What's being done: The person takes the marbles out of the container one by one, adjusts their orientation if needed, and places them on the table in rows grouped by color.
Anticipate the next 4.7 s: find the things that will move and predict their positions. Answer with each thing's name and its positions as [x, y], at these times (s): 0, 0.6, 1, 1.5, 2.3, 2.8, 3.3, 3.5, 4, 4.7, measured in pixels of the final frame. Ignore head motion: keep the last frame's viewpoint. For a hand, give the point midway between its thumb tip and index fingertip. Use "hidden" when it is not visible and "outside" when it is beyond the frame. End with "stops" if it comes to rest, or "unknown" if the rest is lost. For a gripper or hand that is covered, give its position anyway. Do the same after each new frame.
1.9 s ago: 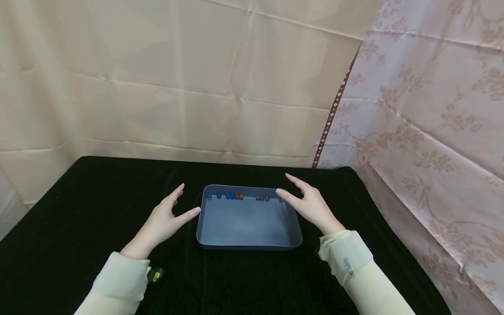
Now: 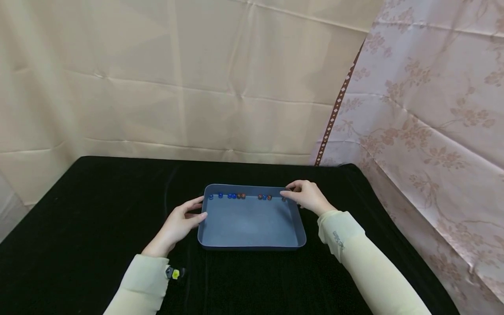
amber glass marble: [283, 199] [283, 199] [283, 199] [284, 199] [284, 199] [284, 198] [290, 191] [290, 190] [290, 191] [279, 197]
right hand: [285, 190] [285, 193] [284, 196] [285, 199] [284, 201] [286, 196] [291, 190] [291, 191] [290, 190] [278, 197]

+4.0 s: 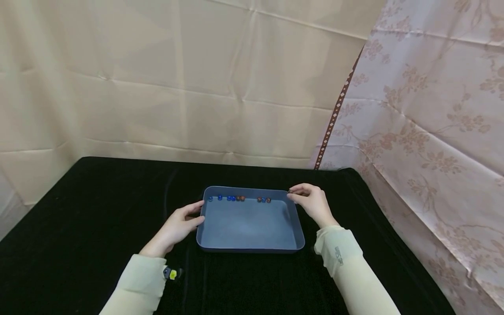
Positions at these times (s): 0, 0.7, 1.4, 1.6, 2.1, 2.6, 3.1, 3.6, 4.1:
amber glass marble: [289, 192] [278, 198] [264, 211] [260, 216] [251, 229] [237, 244] [231, 256] [230, 263] [231, 269]
right hand: [289, 193] [278, 198] [264, 213] [260, 218] [252, 231] [237, 246] [231, 258] [229, 265] [230, 271]

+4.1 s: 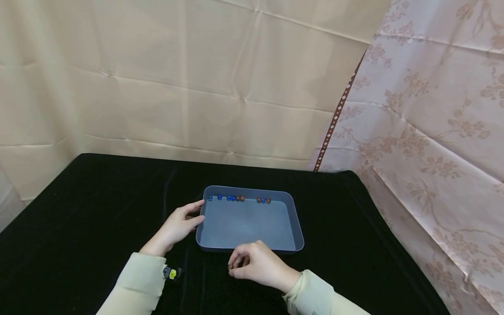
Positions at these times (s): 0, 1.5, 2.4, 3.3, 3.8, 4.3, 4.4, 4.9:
right hand: [230, 271] [225, 276] [226, 253] [242, 206] [253, 192] [264, 188] [266, 188] [270, 186]

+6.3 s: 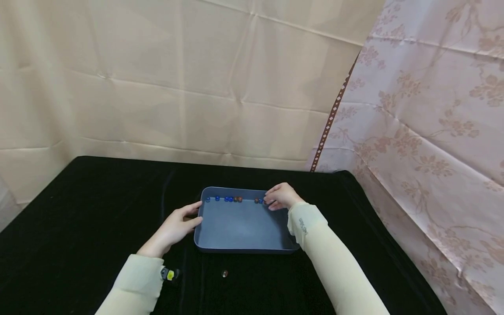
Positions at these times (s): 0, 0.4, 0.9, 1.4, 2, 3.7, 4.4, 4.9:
right hand: [266, 198] [266, 202] [264, 206] [263, 206] [264, 205] [254, 202] stops

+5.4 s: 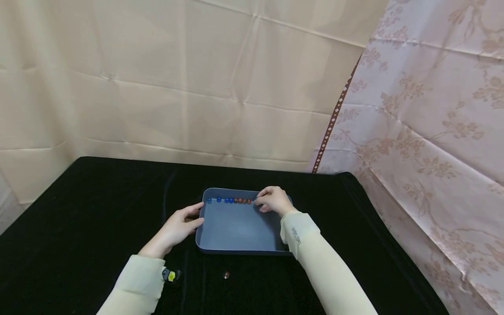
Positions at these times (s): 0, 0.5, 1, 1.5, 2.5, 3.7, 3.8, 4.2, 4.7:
blue glass marble: [257, 198] [257, 194] [255, 192] [250, 198] [240, 225] [227, 269] [226, 272] [227, 283] [227, 291]
right hand: [256, 200] [257, 195] [256, 192] [250, 199] [241, 225] [229, 270] [229, 272] [228, 284] [229, 292]

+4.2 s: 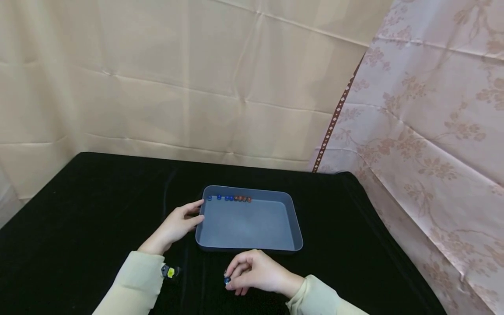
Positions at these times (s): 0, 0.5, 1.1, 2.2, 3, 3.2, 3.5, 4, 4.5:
blue glass marble: [228, 281] [228, 289] stops
right hand: [228, 281] [229, 290] [227, 292] [230, 288] [231, 253] [234, 241] [239, 228] [247, 210] [253, 197]

